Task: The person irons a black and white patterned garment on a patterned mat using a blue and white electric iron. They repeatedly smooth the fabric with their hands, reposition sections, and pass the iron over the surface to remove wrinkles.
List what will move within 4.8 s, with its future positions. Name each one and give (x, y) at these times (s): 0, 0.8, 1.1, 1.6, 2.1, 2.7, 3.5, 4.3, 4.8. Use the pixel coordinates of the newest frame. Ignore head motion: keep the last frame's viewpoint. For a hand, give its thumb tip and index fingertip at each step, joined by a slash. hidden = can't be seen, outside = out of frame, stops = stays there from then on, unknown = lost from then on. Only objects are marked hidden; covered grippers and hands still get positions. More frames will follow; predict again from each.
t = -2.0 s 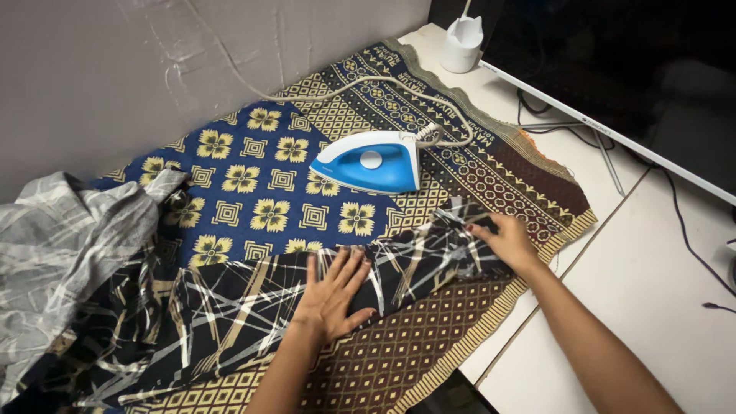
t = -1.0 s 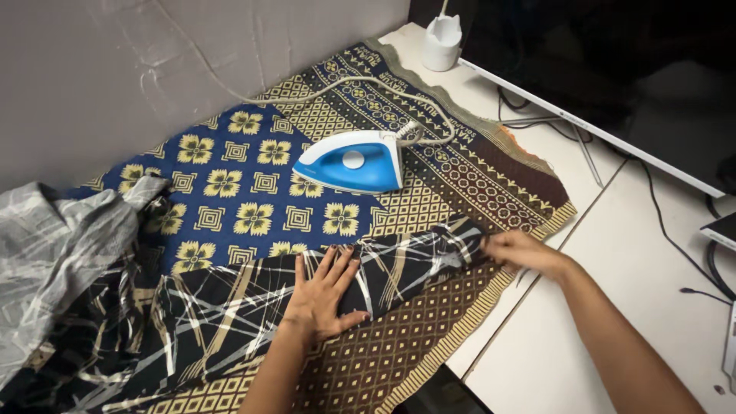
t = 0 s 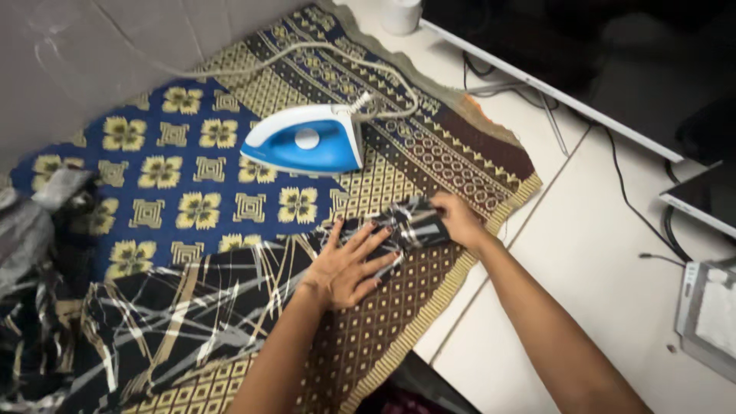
black and white patterned garment: (149, 325) (165, 322) (162, 317) (161, 316) (160, 316) (166, 322) (128, 328) (115, 341) (126, 337)
left hand: (380, 284)/(399, 256) (385, 290)/(399, 242) (387, 286)/(402, 248) (387, 288)/(402, 251) (388, 288)/(402, 249) (389, 291)/(404, 250) (204, 339)/(172, 299) outside outside
right hand: (431, 220)/(423, 212) (440, 230)/(433, 225) (438, 237)/(433, 233) (406, 201)/(425, 221) (405, 205)/(419, 190) (432, 243)/(429, 198) (377, 223)/(374, 213) (330, 228)/(312, 219) (175, 262)/(168, 261)

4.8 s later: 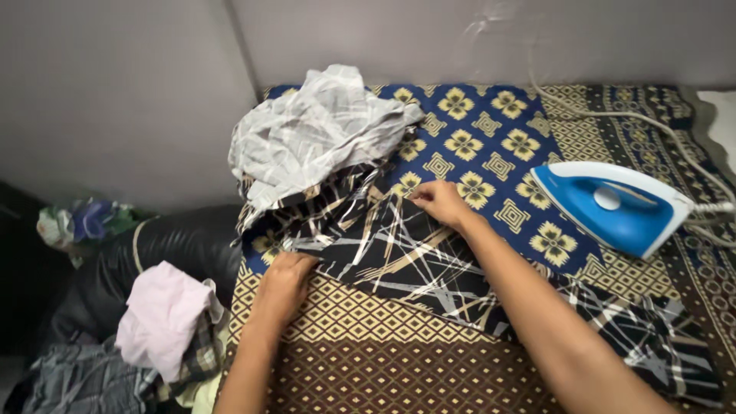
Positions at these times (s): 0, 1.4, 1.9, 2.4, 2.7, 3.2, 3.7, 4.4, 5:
black and white patterned garment: (368, 228) (360, 231) (368, 222) (361, 212) (361, 212) (355, 214) (362, 205) (359, 221) (384, 213)
left hand: (302, 275)/(316, 259) (295, 286)/(299, 278) (391, 216)/(396, 203) (378, 207)/(387, 201) (384, 202)/(388, 197) (372, 202)/(378, 204) (381, 178)/(387, 176) (372, 195)/(372, 193) (417, 209)/(428, 194)
right hand: (418, 203)/(414, 199) (395, 198)/(398, 190) (480, 255)/(489, 241) (605, 314)/(609, 294) (636, 331)/(644, 294) (649, 333)/(664, 333) outside outside (729, 353)/(724, 337)

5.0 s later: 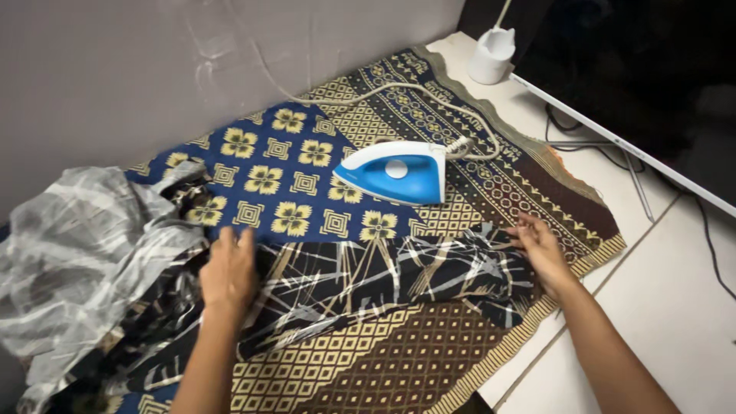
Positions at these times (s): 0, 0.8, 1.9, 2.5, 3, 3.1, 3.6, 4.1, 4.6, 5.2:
blue and white electric iron: (394, 173) (394, 173) (394, 173) (394, 173) (394, 173) (394, 173) (398, 175) (516, 178) stops
black and white patterned garment: (213, 285) (237, 290) (212, 302) (205, 292) (219, 289) (223, 287) (220, 295) (226, 274) (237, 270) (219, 267)
left hand: (247, 260)/(250, 240) (495, 304)/(498, 291) (353, 220)/(354, 205) (427, 341)/(433, 324) (505, 346)/(499, 338) (512, 352)/(503, 332) (433, 264)/(412, 259) (462, 245)/(443, 236) (413, 189)/(400, 188) (394, 178)/(384, 175)
right hand: (521, 230)/(516, 219) (555, 282)/(546, 275) (463, 296)/(457, 277) (489, 245)/(463, 237) (489, 235)/(478, 229) (490, 224)/(480, 218) (403, 170)/(391, 139) (526, 165)/(522, 138) (460, 267)/(432, 236) (419, 211)/(405, 193)

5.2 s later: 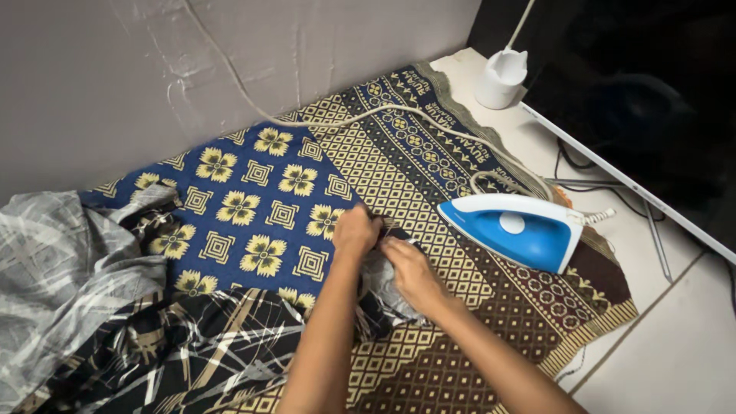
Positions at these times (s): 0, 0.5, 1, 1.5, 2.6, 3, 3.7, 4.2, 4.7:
blue and white electric iron: (512, 229) (512, 229) (512, 229) (468, 272) (422, 267) (438, 283) (428, 265) (443, 285) (441, 276)
black and white patterned garment: (161, 324) (163, 312) (157, 330) (141, 362) (132, 350) (138, 350) (146, 350) (147, 353) (141, 358)
left hand: (376, 219)/(366, 213) (380, 212)/(375, 208) (389, 268)/(391, 248) (403, 352)/(407, 338) (376, 358)/(381, 323) (348, 356)/(352, 317) (342, 358)/(348, 319) (342, 356)/(343, 324) (339, 360)/(334, 316)
right hand: (398, 264)/(384, 242) (381, 274)/(385, 239) (474, 257)/(477, 223) (451, 268)/(455, 240) (404, 249)/(415, 233) (414, 269)/(420, 246) (412, 254)/(411, 231) (449, 301)/(424, 286) (451, 297)/(425, 282)

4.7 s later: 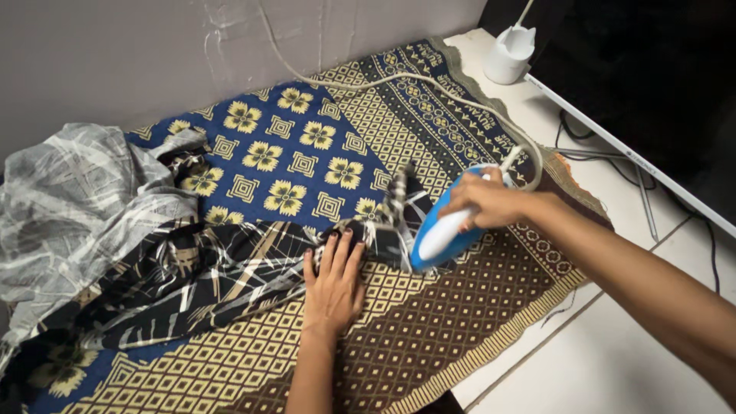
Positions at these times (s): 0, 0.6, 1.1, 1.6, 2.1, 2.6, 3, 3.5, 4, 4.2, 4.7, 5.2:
blue and white electric iron: (453, 223) (461, 216) (457, 203) (441, 180) (434, 179) (450, 206) (438, 181) (439, 177) (442, 181) (436, 177) (466, 216) (491, 222)
left hand: (361, 282)/(359, 242) (358, 281)/(355, 243) (357, 280)/(354, 244) (356, 277)/(349, 244) (354, 276)/(347, 241) (354, 275)/(348, 245) (353, 275)/(347, 245) (357, 277)/(350, 245) (357, 275)/(351, 244) (357, 275)/(351, 244) (370, 271)/(369, 244) (390, 275)/(395, 265)
right hand: (464, 232)/(440, 219) (477, 227)/(450, 217) (464, 210)/(441, 197) (428, 172)/(425, 158) (420, 168)/(423, 155) (459, 217)/(436, 203) (429, 176)/(421, 163) (429, 171)/(425, 159) (429, 173)/(425, 160) (422, 166)/(421, 155) (474, 224)/(447, 215) (491, 235)/(463, 223)

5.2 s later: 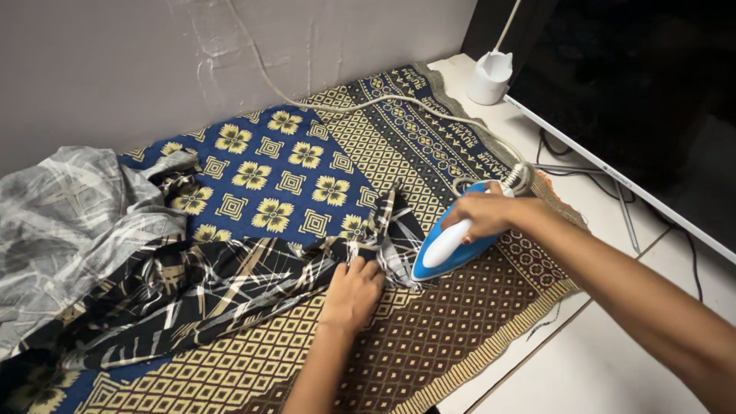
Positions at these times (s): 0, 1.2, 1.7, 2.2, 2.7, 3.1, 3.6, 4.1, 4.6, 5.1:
blue and white electric iron: (460, 233) (455, 186) (457, 194) stops
black and white patterned garment: (184, 276) (163, 271) (161, 285) (166, 279) (170, 268) (141, 284) (85, 227) (163, 283) (167, 275) (169, 271)
left hand: (371, 289)/(376, 279) (278, 320)/(279, 290) (150, 372)/(139, 343) (113, 369)/(111, 343) (68, 364)/(70, 353) outside outside (105, 357)/(110, 331) (105, 332)/(103, 323) (97, 326)/(98, 321)
right hand: (467, 246)/(440, 235) (448, 170)/(449, 152) (401, 274)/(400, 259) (419, 210)/(420, 194) (430, 243)/(448, 226) (401, 237)/(418, 227) (500, 218)/(503, 212) (516, 282)/(515, 268) (527, 267)/(544, 257) (506, 283)/(518, 274)

